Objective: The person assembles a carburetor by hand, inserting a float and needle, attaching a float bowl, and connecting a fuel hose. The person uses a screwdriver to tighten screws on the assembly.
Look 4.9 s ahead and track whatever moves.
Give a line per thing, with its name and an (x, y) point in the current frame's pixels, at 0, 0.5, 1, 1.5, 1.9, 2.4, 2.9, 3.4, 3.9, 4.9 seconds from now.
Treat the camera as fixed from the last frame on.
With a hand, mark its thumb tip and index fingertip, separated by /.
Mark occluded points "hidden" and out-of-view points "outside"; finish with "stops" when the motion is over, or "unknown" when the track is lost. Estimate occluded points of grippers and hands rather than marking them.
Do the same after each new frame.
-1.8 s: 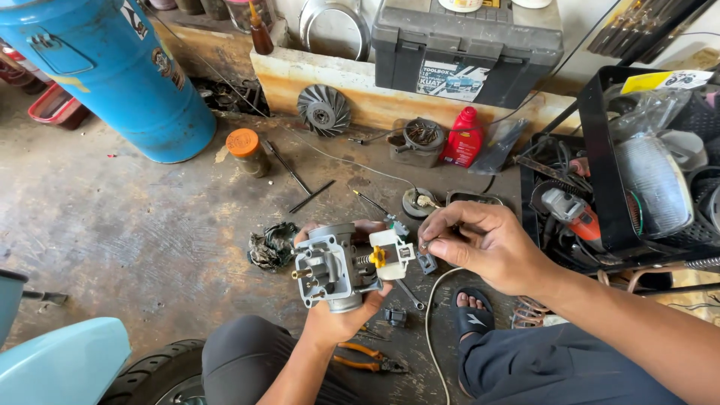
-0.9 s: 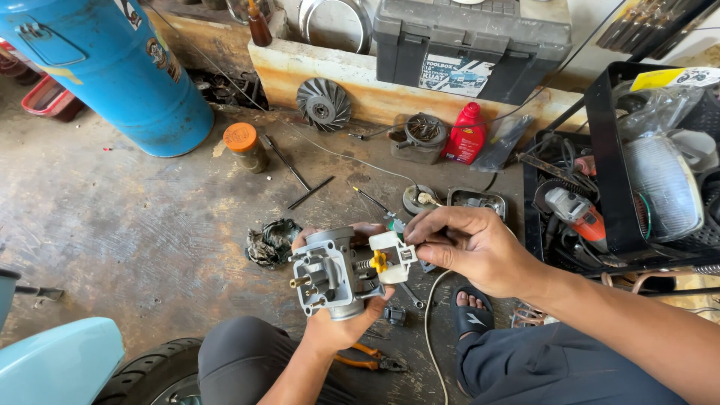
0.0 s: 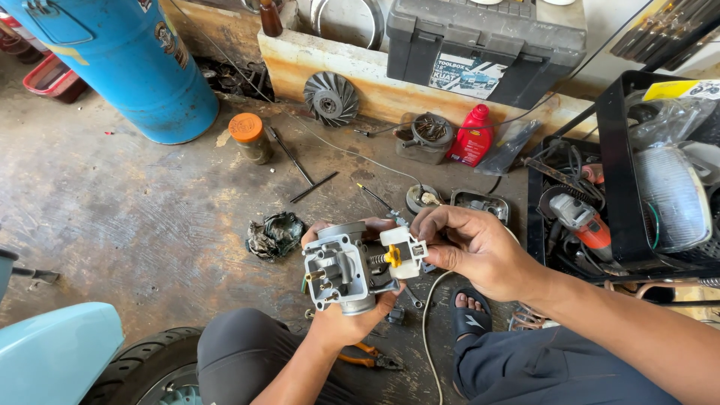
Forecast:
grey metal carburetor body: (340, 269) (343, 268) (348, 268) (348, 266) (348, 264) (352, 253) (349, 254) (372, 255) (394, 264) (395, 264)
white plastic carburetor float: (404, 252) (406, 252) (407, 251) (407, 250) (403, 245) (394, 231) (402, 219) (438, 186) (419, 230) (396, 254)
left hand: (399, 291)/(362, 221) (402, 295)/(372, 223) (403, 291)/(364, 222) (404, 290)/(371, 222) (403, 284)/(371, 221) (397, 262)/(318, 226) (408, 263)/(326, 230) (421, 277)/(345, 222) (427, 286)/(369, 230) (428, 291)/(373, 227)
right hand: (427, 260)/(429, 249) (429, 261)/(430, 248) (428, 256)/(426, 245) (429, 256)/(428, 246) (450, 249)/(422, 209) (410, 267)/(409, 237) (418, 244)/(418, 220) (455, 207)/(452, 187) (447, 250)/(434, 224) (427, 266)/(416, 249)

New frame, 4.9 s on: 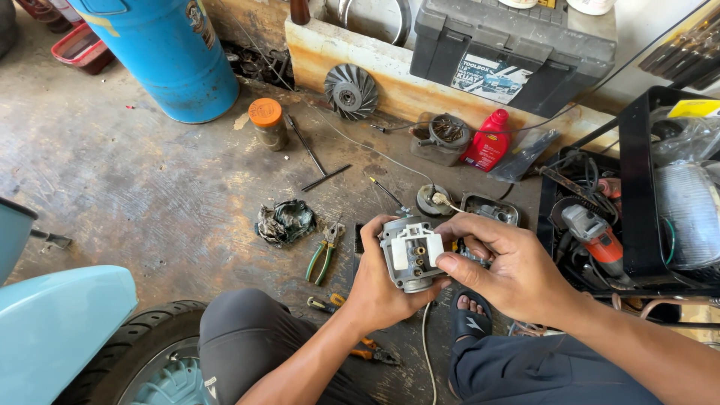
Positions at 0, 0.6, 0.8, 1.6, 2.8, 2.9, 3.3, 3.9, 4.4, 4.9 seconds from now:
grey metal carburetor body: (412, 256) (411, 258) (411, 260) (411, 265) (403, 271) (403, 271) (386, 270) (408, 278) stops
white plastic carburetor float: (416, 246) (413, 246) (412, 250) (412, 258) (402, 264) (402, 264) (381, 260) (407, 272) stops
left hand: (443, 287)/(393, 219) (444, 290)/(393, 222) (440, 291)/(392, 217) (418, 298)/(394, 228) (392, 285)/(383, 243) (391, 281)/(384, 244) (360, 270)/(368, 237) (393, 291)/(395, 251) (394, 286)/(398, 249) (399, 287)/(398, 249)
right hand: (448, 260)/(437, 243) (441, 261)/(428, 242) (440, 270)/(436, 243) (434, 281)/(437, 247) (419, 286)/(426, 249) (420, 289)/(426, 249) (474, 232)/(453, 217) (442, 264)/(447, 243) (449, 259)/(423, 250) (450, 263)/(428, 253)

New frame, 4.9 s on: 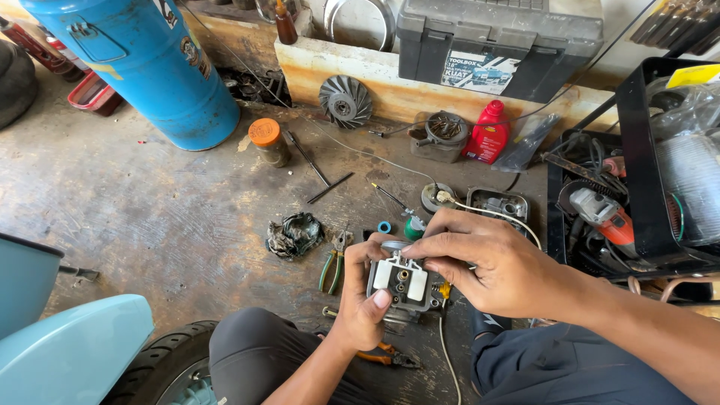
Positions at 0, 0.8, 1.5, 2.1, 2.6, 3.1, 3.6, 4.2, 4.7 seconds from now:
grey metal carburetor body: (401, 281) (408, 281) (411, 285) (414, 283) (410, 284) (413, 282) (401, 274) (392, 269) (389, 266)
white plastic carburetor float: (401, 276) (409, 277) (411, 283) (419, 284) (411, 282) (413, 280) (402, 275) (398, 274) (393, 270)
left hand: (388, 293)/(387, 255) (403, 299)/(395, 257) (402, 303)/(394, 266) (424, 313)/(406, 268) (405, 302)/(395, 262) (405, 299)/(397, 260) (427, 306)/(370, 252) (412, 294)/(384, 229) (413, 293)/(381, 225)
right hand: (436, 265)/(412, 258) (447, 266)/(424, 260) (440, 273)/(425, 255) (446, 268)/(440, 259) (440, 268)/(431, 258) (443, 262)/(432, 256) (430, 304)/(427, 255) (427, 296)/(426, 260) (427, 294)/(415, 249)

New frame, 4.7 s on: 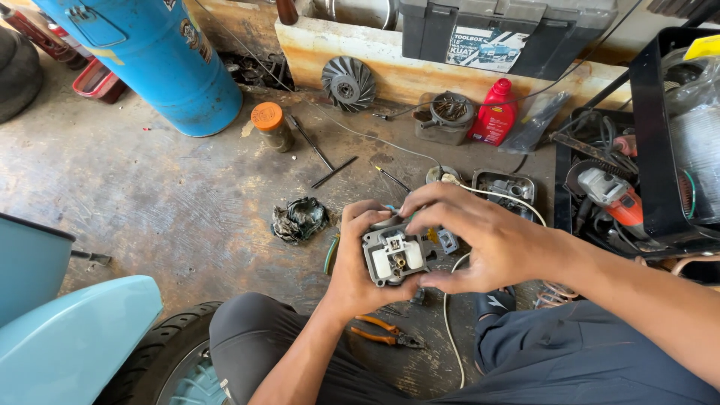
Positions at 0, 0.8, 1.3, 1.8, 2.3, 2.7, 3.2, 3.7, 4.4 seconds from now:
grey metal carburetor body: (393, 252) (391, 206) (377, 217) (371, 218) (369, 216) (365, 215) (357, 214) (367, 216) (368, 218)
white plastic carburetor float: (396, 255) (399, 237) (384, 258) hidden hidden hidden hidden hidden hidden
left hand: (417, 279)/(384, 210) (407, 322)/(363, 181) (362, 228)/(354, 174) (354, 223)/(350, 179) (373, 234)/(348, 188) (357, 228)/(340, 186) (350, 230)/(330, 180) (355, 231)/(346, 178) (353, 230)/(351, 181)
right hand: (431, 280)/(418, 234) (427, 212)/(418, 209) (413, 219)/(400, 208) (404, 256)/(392, 213) (382, 263)/(387, 205) (387, 273)/(387, 208) (379, 270)/(398, 220) (395, 247)/(395, 221) (395, 250)/(397, 223)

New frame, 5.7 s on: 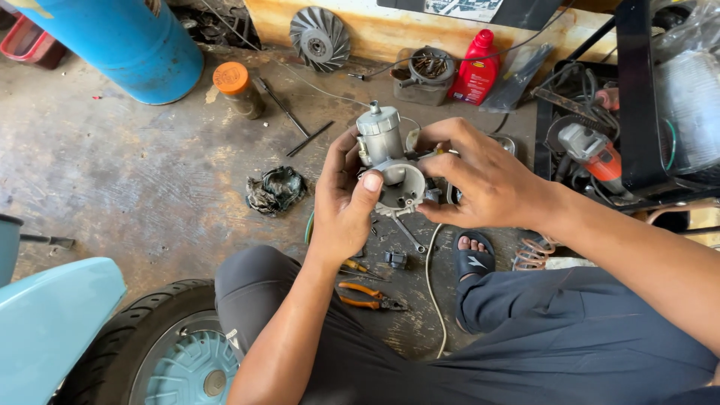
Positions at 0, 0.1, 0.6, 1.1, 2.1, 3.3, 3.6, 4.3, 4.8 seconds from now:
grey metal carburetor body: (389, 163) (395, 162) (413, 156) (429, 176) (423, 194) (386, 197) (391, 209) (409, 211) (420, 212)
short grey-brown fuel hose: hidden hidden hidden hidden hidden (480, 156) (484, 172) (505, 184) (492, 176)
left hand: (376, 175)/(370, 125) (380, 175)/(373, 123) (404, 167)/(388, 125) (425, 183)/(409, 144) (421, 197)/(405, 176) (348, 191)/(391, 157) (342, 204)/(395, 157) (432, 253)/(390, 157) (449, 243)/(388, 161)
right hand: (421, 201)/(422, 170) (424, 201)/(426, 168) (479, 162)/(487, 134) (494, 186)/(483, 183) (480, 173)/(478, 168) (498, 155)/(478, 145) (499, 174)/(484, 161) (525, 190)/(516, 176) (519, 189)/(510, 160)

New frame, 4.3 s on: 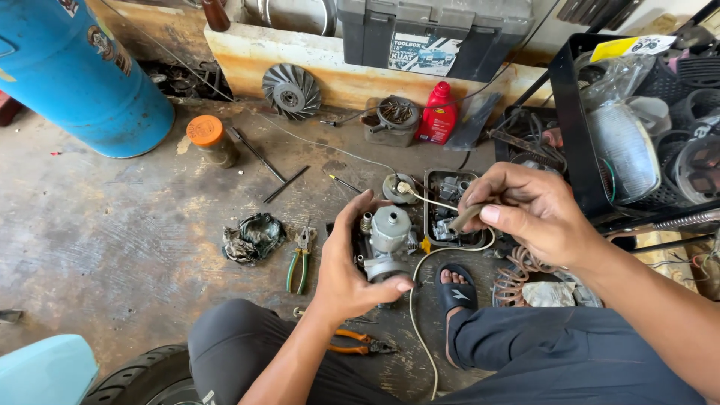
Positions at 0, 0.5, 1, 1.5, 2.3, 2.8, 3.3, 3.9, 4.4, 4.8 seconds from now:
grey metal carburetor body: (389, 243) (400, 243) (390, 242) (389, 237) (391, 230) (386, 225) (374, 226) (351, 220) stops
short grey-brown fuel hose: (472, 213) (460, 206) (410, 258) (395, 255) (392, 254) (392, 249) (409, 226) (398, 221) (386, 225) (396, 229)
left hand: (415, 281)/(368, 194) (429, 270)/(367, 198) (414, 262)/(365, 204) (409, 260)/(360, 201) (395, 244)/(360, 198) (396, 237)/(356, 193) (398, 270)/(338, 177) (374, 260)/(322, 176) (366, 251)/(326, 186) (371, 255)/(327, 179)
right hand: (490, 216)/(481, 205) (485, 216)/(475, 191) (431, 259)/(410, 247) (417, 257)/(398, 244) (400, 257)/(392, 250) (400, 248)/(392, 241) (416, 231)/(411, 228) (410, 220)/(392, 221) (395, 233)/(390, 226) (393, 243)/(392, 223)

